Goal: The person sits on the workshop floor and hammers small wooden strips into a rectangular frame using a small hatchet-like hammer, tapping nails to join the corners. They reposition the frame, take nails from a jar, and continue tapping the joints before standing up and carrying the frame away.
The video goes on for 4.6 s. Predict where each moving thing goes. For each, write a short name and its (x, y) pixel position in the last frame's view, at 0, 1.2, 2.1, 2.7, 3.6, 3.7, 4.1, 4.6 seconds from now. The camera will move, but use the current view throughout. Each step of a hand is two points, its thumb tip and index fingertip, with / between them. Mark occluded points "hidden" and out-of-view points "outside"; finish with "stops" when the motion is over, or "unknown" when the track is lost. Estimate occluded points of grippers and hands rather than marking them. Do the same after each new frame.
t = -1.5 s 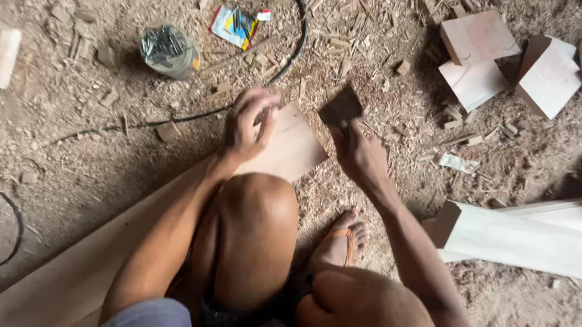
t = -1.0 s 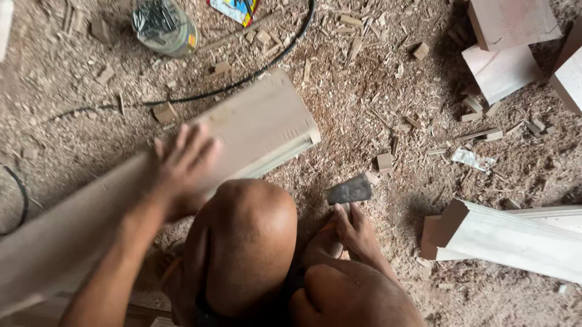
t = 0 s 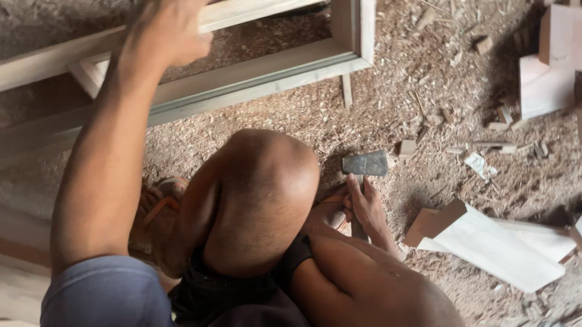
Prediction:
long rectangular wooden frame: (159, 91) (167, 90) (193, 133) (188, 123) (161, 102) (148, 98) (173, 82) (174, 79)
small hatchet with wooden handle: (363, 182) (364, 187) (409, 175) (395, 153) (352, 194) (355, 191) stops
left hand: (202, 36)/(202, 6) (201, 38)/outside (304, 151)/(309, 82) (310, 139)/(329, 91) (285, 89)/(318, 11) (278, 66)/outside (267, 31)/outside (264, 28)/outside
right hand: (349, 176)/(348, 189) (353, 177)/(347, 193) (394, 167)/(398, 156) (388, 148)/(401, 133) (335, 189)/(344, 191) (336, 188)/(340, 194) stops

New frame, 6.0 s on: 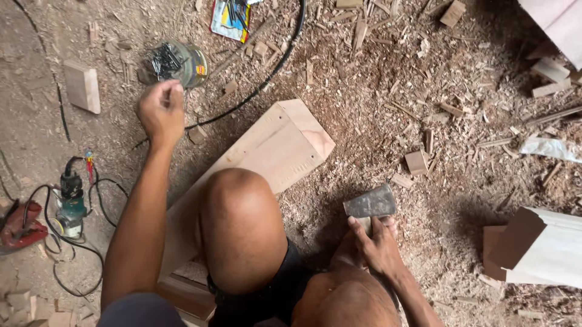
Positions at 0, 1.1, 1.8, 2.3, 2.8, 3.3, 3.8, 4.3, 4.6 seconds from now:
small hatchet with wooden handle: (373, 223) (373, 220) (373, 224) (370, 228) (405, 177) (412, 143) (358, 173) (389, 147) (383, 145)
left hand: (183, 89)/(181, 83) (175, 82)/(176, 80) (210, 91)/(212, 87) (335, 152)/(330, 150) (329, 156)/(325, 154) (327, 159)/(322, 157) (294, 108)/(301, 100) (292, 114)/(300, 112) (295, 112)/(302, 111)
right hand: (353, 222)/(362, 218) (352, 218)/(362, 228) (351, 222)/(362, 236) (350, 224)/(360, 234) (379, 175)/(382, 189) (385, 147)/(377, 162) (347, 170)/(346, 186) (361, 159)/(372, 172) (365, 154)/(373, 166)

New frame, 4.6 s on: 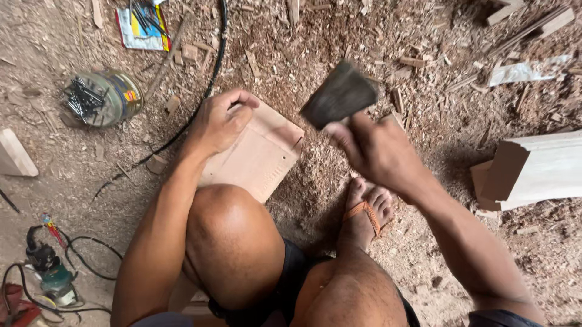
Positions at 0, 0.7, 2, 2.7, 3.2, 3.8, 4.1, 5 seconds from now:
long rectangular wooden frame: (226, 178) (226, 178) (226, 178) (192, 206) (147, 241) (137, 258) (131, 265) (164, 279)
small hatchet with wooden handle: (350, 116) (338, 140) (325, 156) (364, 183) (359, 176) stops
left hand: (248, 107)/(255, 103) (248, 110)/(256, 108) (245, 119)/(248, 117) (192, 259)/(165, 238) (143, 238)/(123, 191) (146, 238)/(124, 189) (160, 244)/(129, 197) (195, 224)/(181, 222)
right hand: (335, 132)/(347, 140) (334, 133)/(334, 148) (314, 160)/(329, 161) (345, 186)/(357, 195) (340, 180)/(354, 191) stops

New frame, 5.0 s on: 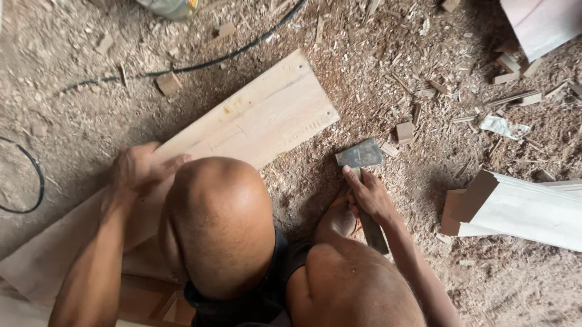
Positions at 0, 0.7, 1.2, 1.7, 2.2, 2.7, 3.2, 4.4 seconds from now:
long rectangular wooden frame: (168, 186) (147, 156) (147, 152) (167, 151) (177, 126) (161, 135) (172, 125) (137, 159)
small hatchet with wooden handle: (362, 176) (363, 176) (362, 176) (356, 183) (395, 140) (378, 118) (406, 106) (355, 167)
left hand: (186, 164)/(163, 161) (189, 161)/(180, 166) (192, 163)/(191, 156) (167, 173)/(178, 163) (300, 143)/(278, 130) (289, 145)/(278, 137) (288, 142)/(278, 139) (300, 133)/(290, 128)
right hand: (346, 169)/(352, 189) (347, 169)/(352, 189) (346, 171)/(352, 191) (341, 177)/(347, 199) (375, 152)/(380, 157) (363, 135)/(371, 134) (369, 131)/(375, 138) (342, 186)/(347, 182)

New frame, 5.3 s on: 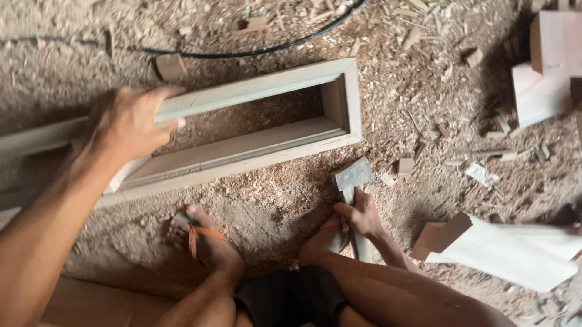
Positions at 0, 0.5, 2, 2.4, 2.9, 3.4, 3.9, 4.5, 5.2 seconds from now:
long rectangular wooden frame: (155, 145) (166, 178) (188, 159) stops
small hatchet with wooden handle: (352, 193) (346, 196) (355, 198) (357, 204) (359, 205) (400, 173) (436, 108) (395, 92) (402, 106)
left hand: (181, 125)/(180, 91) (177, 206)/(195, 149) outside outside outside (358, 58)/(352, 56) (352, 68)/(349, 65) (346, 69)/(348, 68) (298, 50)/(324, 5)
right hand: (339, 207)/(344, 204) (335, 211)/(340, 208) (339, 207)/(347, 209) (342, 211)/(347, 211) (343, 212)/(346, 214) (374, 183)/(382, 186) (406, 114)/(410, 103) (384, 108)/(398, 94) (382, 97)/(387, 101)

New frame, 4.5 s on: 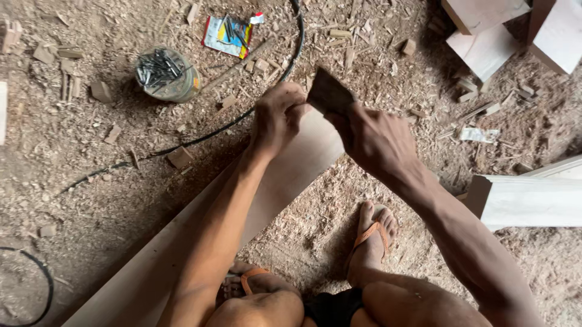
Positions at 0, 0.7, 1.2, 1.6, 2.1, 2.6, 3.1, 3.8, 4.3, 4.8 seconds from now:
small hatchet with wooden handle: (341, 104) (348, 113) (334, 98) (341, 100) (335, 108) (340, 158) (328, 183) (391, 182) (368, 172) (373, 155)
left hand: (302, 103)/(302, 102) (261, 106)/(263, 70) (263, 107)/(267, 71) (271, 106)/(274, 74) (268, 93)/(265, 68) (192, 75)/(185, 66) (228, 90)/(226, 83) (337, 144)/(333, 141) stops
right hand: (338, 119)/(346, 104) (328, 113)/(337, 113) (332, 113)/(343, 110) (337, 117)/(347, 118) (329, 129)/(344, 118) (336, 171)/(345, 154) (336, 187)/(335, 174) (379, 194)/(386, 203) (365, 180)/(372, 160) (371, 171)/(373, 166)

